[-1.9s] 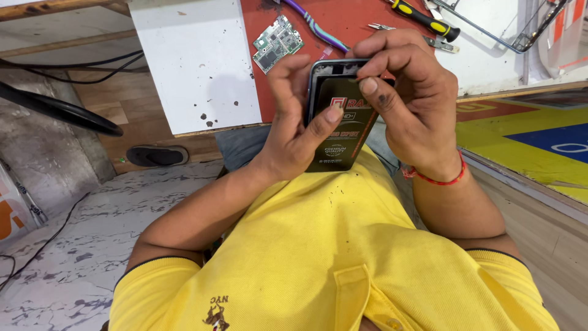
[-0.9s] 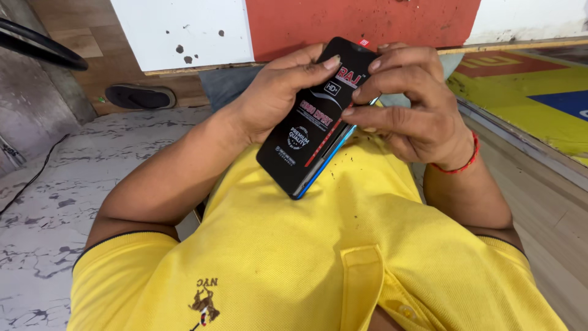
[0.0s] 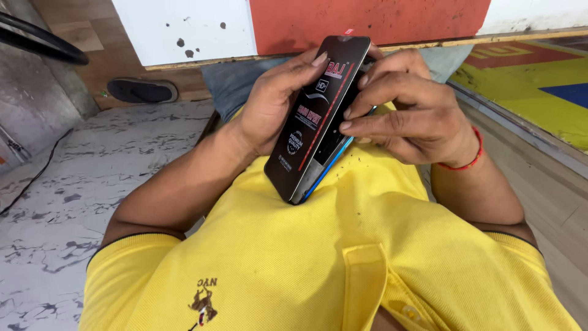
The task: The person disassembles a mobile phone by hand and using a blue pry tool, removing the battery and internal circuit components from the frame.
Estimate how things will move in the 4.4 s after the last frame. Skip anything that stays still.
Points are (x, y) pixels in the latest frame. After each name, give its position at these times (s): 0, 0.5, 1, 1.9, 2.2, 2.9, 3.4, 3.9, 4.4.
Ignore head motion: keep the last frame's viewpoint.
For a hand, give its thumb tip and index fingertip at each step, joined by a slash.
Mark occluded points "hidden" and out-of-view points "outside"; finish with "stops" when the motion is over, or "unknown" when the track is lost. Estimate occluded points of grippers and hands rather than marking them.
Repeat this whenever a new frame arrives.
blue phone with black printed screen: (320, 120) (325, 117) (325, 118) (314, 68) (309, 70) (309, 73) (312, 76) (313, 78) (326, 56)
left hand: (317, 63)/(353, 53) (311, 56)/(342, 46) (313, 57)/(344, 47) (280, 44)/(288, 41) (271, 60)/(275, 49) (274, 69)/(277, 61) (272, 67)/(277, 57) (279, 68)/(282, 57) (315, 59)/(296, 19)
right hand: (357, 138)/(347, 135) (346, 143)/(350, 137) (350, 136)/(351, 139) (364, 95)/(370, 76) (356, 99)/(370, 86) (357, 99)/(367, 87) (370, 88)/(362, 84) (364, 88)/(359, 92) (344, 98)/(356, 55)

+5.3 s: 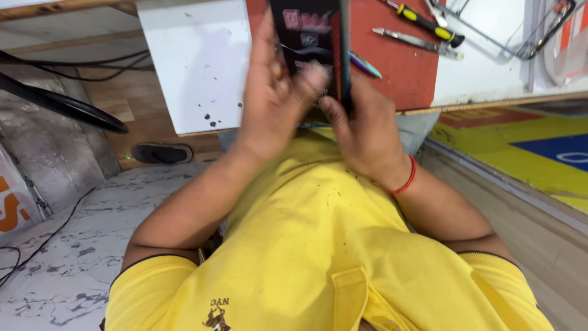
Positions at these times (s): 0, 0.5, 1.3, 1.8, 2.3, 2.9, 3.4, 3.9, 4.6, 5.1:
blue phone with black printed screen: (312, 44) (273, 79) (310, 122) (302, 73) (285, 67) (384, 152) (293, 17) (228, 18) (234, 27) (247, 33)
white charging cable: hidden hidden hidden hidden hidden (539, 54) (418, 122) (404, 131) (391, 32) (397, 30)
left hand: (321, 75)/(280, 15) (282, 100)/(303, 22) (307, 145)/(346, 93) (296, 87)/(330, 30) (274, 52)/(305, 30) (385, 146)/(399, 133) outside (233, 15)/outside outside outside
right hand: (319, 111)/(321, 79) (326, 129)/(321, 109) outside unknown

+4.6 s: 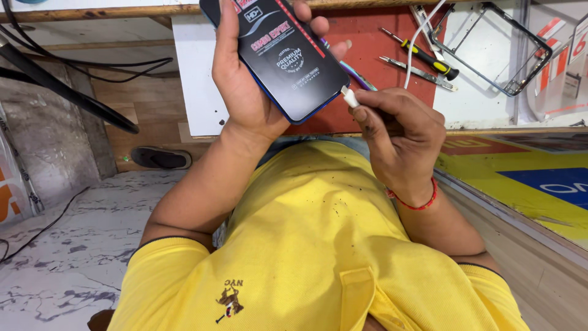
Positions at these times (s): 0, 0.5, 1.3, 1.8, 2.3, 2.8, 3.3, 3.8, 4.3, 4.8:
blue phone with black printed screen: (277, 46) (285, 52) (313, 71) (338, 80) (343, 77) (345, 78) (331, 67) (350, 136) (355, 134) (356, 141)
white charging cable: (409, 66) (413, 65) (429, 64) (441, 63) stops
left hand: (218, 2)/(282, 11) (224, 9)/(281, 12) (276, 51)/(310, 42) (313, 46)/(358, 51) (311, 42)/(351, 46) (315, 42)/(368, 53) (327, 56)/(363, 44) (359, 131)/(375, 137) (353, 113)/(379, 136) (355, 115)/(382, 139)
right hand: (361, 105)/(362, 94) (353, 120)/(360, 107) (351, 125)/(378, 79) (355, 116)/(387, 86) (367, 113)/(403, 86) (366, 104)/(399, 86) (377, 134)/(398, 91) (390, 104)/(388, 89) (406, 100)/(410, 88) (391, 131)/(404, 111)

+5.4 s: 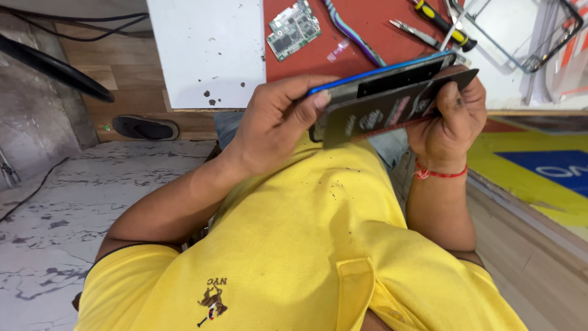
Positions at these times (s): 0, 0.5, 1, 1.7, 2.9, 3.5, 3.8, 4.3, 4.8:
blue phone with black printed screen: (390, 101) (400, 95) (395, 87) (408, 76) (362, 98) (367, 106) (367, 94) (362, 87) (380, 93)
left hand: (323, 100)/(341, 88) (337, 109)/(336, 96) (379, 143)/(374, 80) (382, 138)/(376, 93) (397, 153)/(351, 41) (407, 148)/(354, 54) (406, 143)/(346, 57) (396, 141)/(342, 43) (351, 126)/(346, 56)
right hand: (453, 89)/(439, 87) (473, 81)/(447, 66) (424, 55)/(397, 49) (423, 47)/(392, 38) (361, 46)/(335, 67) (357, 44)/(336, 52) (366, 24)/(343, 24) (365, 28)/(346, 24) (389, 53)/(398, 4)

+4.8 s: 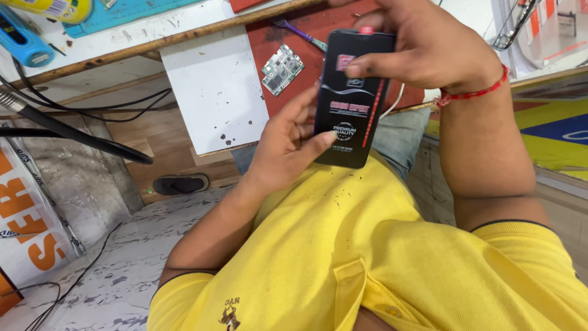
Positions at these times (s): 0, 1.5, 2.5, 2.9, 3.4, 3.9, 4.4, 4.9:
blue phone with black printed screen: (354, 99) (358, 67) (289, 48) (283, 48) (308, 53) (318, 72) (318, 77) (315, 78)
left hand: (335, 134)/(320, 76) (336, 88)/(325, 13) (304, 40)/(273, 14) (312, 47)/(270, 19) (338, 80)/(290, 33) (350, 98)/(301, 47) (349, 98)/(311, 57) (345, 97)/(307, 59)
right hand: (349, 65)/(345, 25) (370, 60)/(399, 21) (337, 84)/(330, 77) (332, 90)/(328, 83) (351, 42)/(343, 14) (357, 55)/(359, 41) (353, 62)/(354, 38) (352, 64)/(343, 36)

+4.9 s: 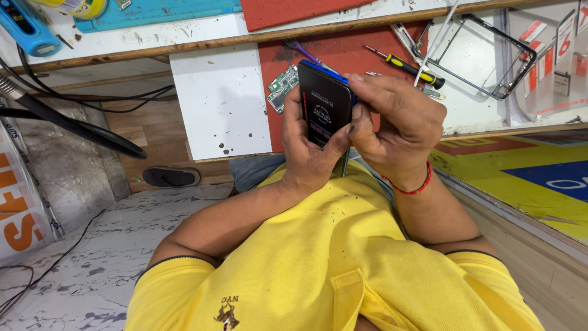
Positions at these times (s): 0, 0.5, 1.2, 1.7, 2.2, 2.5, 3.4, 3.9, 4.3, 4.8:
blue phone with black printed screen: (326, 110) (326, 109) (324, 114) (326, 130) (327, 143) (331, 148) (335, 121) (348, 132) (354, 137) (359, 135)
left hand: (353, 131)/(321, 90) (351, 129)/(316, 88) (342, 140)/(310, 80) (339, 152)/(323, 98) (336, 162)/(329, 114) (336, 164)/(330, 119) (348, 147)/(328, 86) (361, 164)/(341, 103) (367, 157)/(350, 117) (357, 164)/(346, 97)
right hand: (363, 103)/(359, 79) (359, 103)/(358, 77) (366, 127)/(366, 106) (359, 139)/(352, 98) (359, 144)/(346, 118) (360, 137)/(350, 120) (373, 133)/(363, 100) (392, 125)/(386, 105) (392, 101)/(387, 92) (403, 130)/(403, 113)

